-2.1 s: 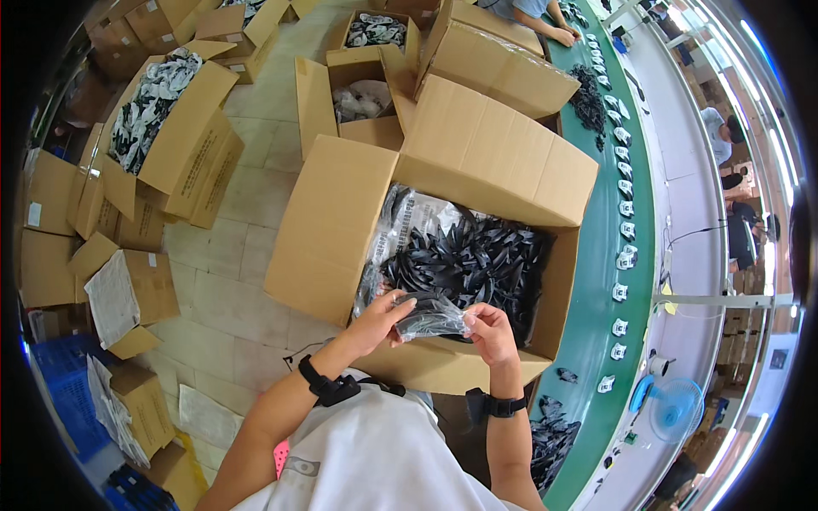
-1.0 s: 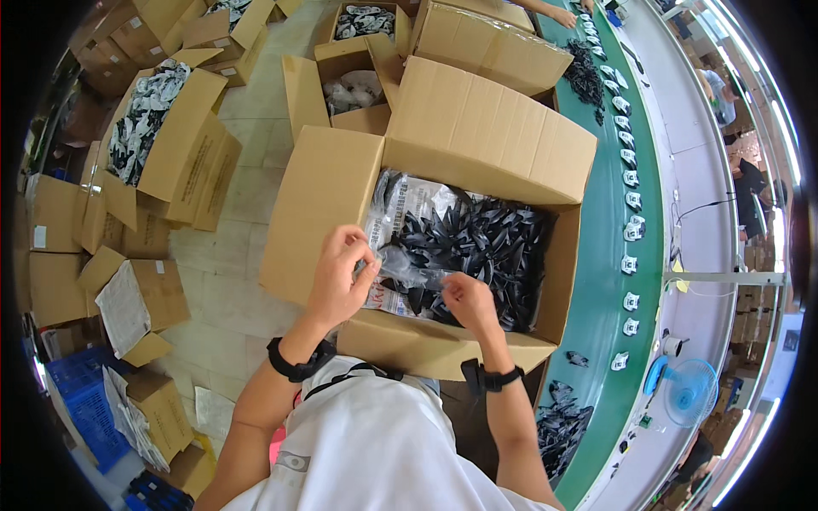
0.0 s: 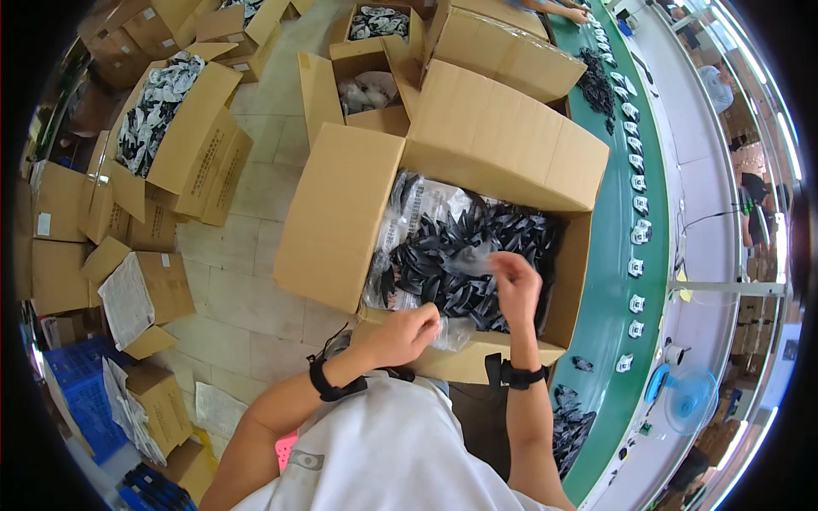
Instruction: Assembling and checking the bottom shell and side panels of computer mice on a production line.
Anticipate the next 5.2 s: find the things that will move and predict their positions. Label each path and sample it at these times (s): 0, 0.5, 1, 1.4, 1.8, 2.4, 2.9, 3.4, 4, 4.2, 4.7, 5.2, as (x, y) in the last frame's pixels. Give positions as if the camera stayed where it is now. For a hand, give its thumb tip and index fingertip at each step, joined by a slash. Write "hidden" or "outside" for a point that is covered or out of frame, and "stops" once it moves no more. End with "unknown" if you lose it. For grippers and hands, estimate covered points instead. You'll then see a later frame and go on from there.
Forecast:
crumpled clear plastic bags: (451, 332) (439, 340) (429, 319) (422, 253) (426, 300) (421, 308) (407, 313) (411, 326) (410, 321) (411, 322) (413, 324) (414, 330)
small clear plastic bag: (472, 261) (398, 251) (400, 241) (493, 284) (476, 265) (452, 282) (447, 261) (406, 239) (460, 298) (456, 279) (424, 263) (422, 302)
left hand: (438, 332)/(431, 329) (440, 333)/(435, 325) (422, 291)/(417, 293) (430, 265)/(426, 263) (418, 279)/(412, 278) (432, 284)/(421, 277) (410, 301)/(403, 296) (409, 315)/(404, 312) (410, 312)/(403, 311) unknown
right hand: (490, 265)/(488, 260) (389, 254)/(391, 249) (416, 240)/(423, 237) (500, 244)/(504, 249) (470, 227)/(478, 236) (454, 238)/(463, 247) (431, 243)/(437, 239) (398, 222)/(403, 217) (451, 268)/(452, 260) (447, 241)/(446, 235) (410, 226)/(409, 229) (393, 282)/(390, 273)

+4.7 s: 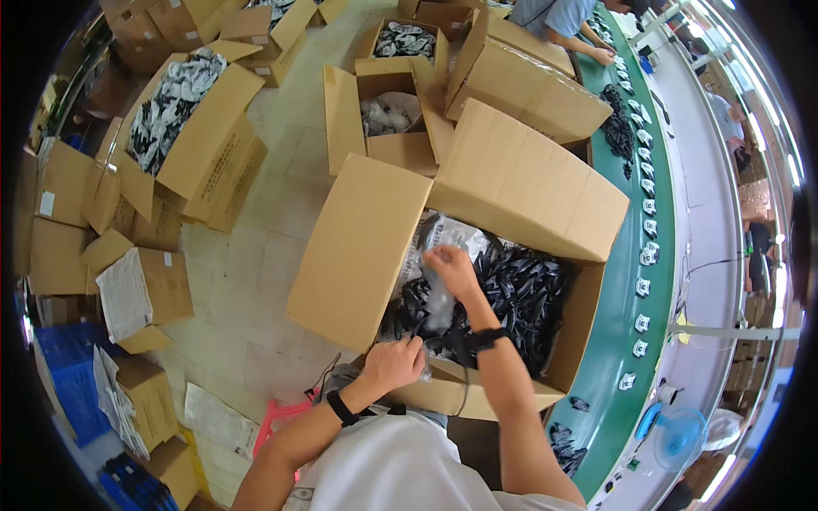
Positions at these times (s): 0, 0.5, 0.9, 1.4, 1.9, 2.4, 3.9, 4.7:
crumpled clear plastic bags: (423, 363) (424, 369) (424, 367) (427, 368) (406, 350) (403, 353) (386, 363) hidden
small clear plastic bag: (438, 301) (432, 339) (453, 314) (466, 321) (451, 349) (486, 316) (447, 263) hidden
left hand: (421, 354)/(414, 351) (421, 356)/(414, 354) (422, 354)/(414, 353) (426, 354)/(419, 353) (407, 344)/(401, 339) (407, 345)/(402, 341) (385, 354)/(392, 356) (424, 324)/(417, 323)
right hand: (428, 264)/(426, 266) (405, 317)/(403, 307) (407, 306)/(401, 297) (415, 310)/(415, 307) (452, 303)/(456, 300) (502, 313)/(510, 312) (439, 234)/(437, 212) (492, 267)/(491, 262)

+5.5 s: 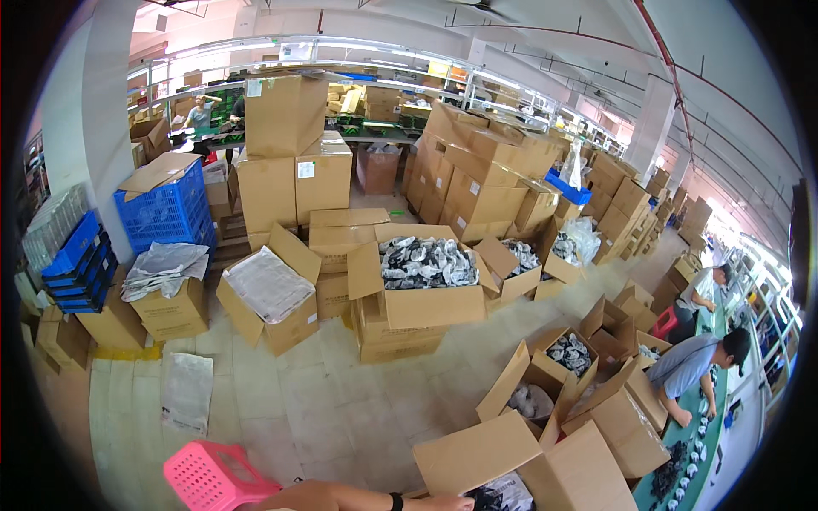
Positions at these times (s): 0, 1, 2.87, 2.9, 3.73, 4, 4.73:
left hand: outside (486, 506)/(490, 504) outside outside outside outside outside
right hand: outside (506, 509)/(494, 501) outside outside outside unknown

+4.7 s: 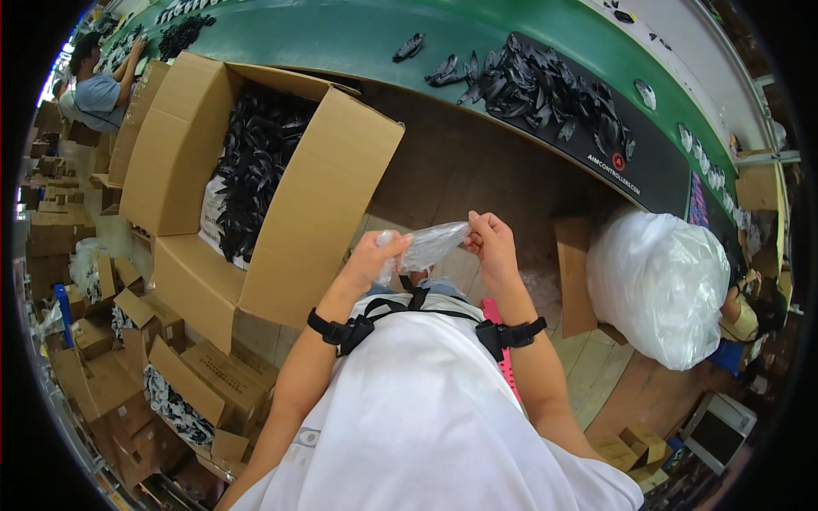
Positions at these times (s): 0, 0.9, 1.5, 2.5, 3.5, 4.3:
crumpled clear plastic bags: (422, 245) (420, 238) (416, 232) (401, 216) (421, 213) (422, 212)
left hand: (408, 239)/(402, 254) (398, 221)/(404, 238) (422, 257)/(422, 262) (395, 222)/(410, 214) (423, 245)/(426, 218) (413, 223)/(424, 212)
right hand: (473, 214)/(474, 227) (441, 236)/(446, 235) (428, 249)/(430, 251) (396, 248)/(405, 228) (415, 225)/(426, 228) (412, 230)/(420, 224)

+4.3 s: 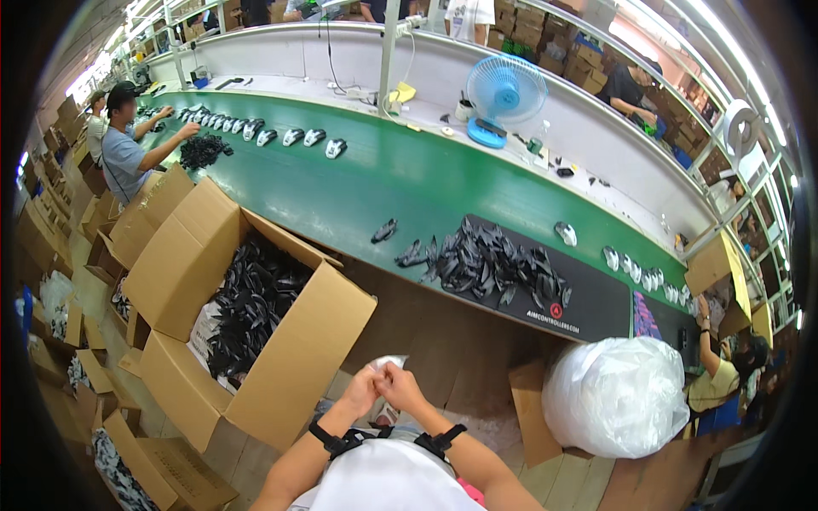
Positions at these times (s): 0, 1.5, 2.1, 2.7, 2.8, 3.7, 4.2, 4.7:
crumpled clear plastic bags: (387, 365) (387, 359) (383, 357) (433, 365) (428, 375) hidden hidden hidden
left hand: (380, 373)/(388, 365) (380, 369)/(377, 371) (381, 367)/(379, 362) (413, 391)/(414, 389) (412, 394)/(411, 392) (411, 376)/(415, 376) (418, 397)/(430, 383) (402, 382)/(407, 376)
right hand: (378, 379)/(385, 375) (384, 375)/(388, 369) (399, 360)/(403, 354) (437, 345)/(434, 355) (440, 345)/(437, 360) (407, 358)/(395, 350) (440, 349)/(436, 343) (569, 379)/(547, 393)

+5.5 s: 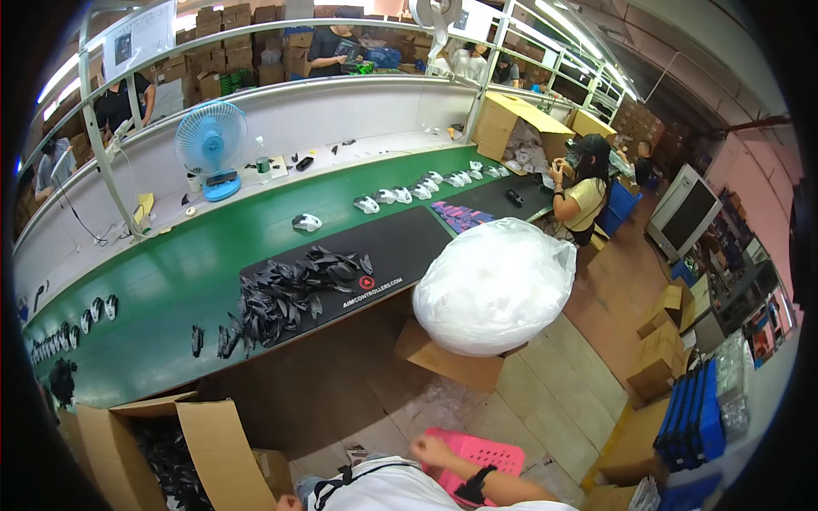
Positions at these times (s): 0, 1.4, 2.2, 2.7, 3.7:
pink plastic stool: (478, 462) (433, 456) (417, 408) (380, 404) hidden
left hand: (294, 484)/(293, 484) outside outside (270, 491)/(266, 493) (268, 390)/(265, 388)
right hand: (413, 443)/(415, 440) (463, 488)/(463, 486) (413, 450)/(417, 448) (386, 417)/(390, 420) (388, 356)/(386, 356)

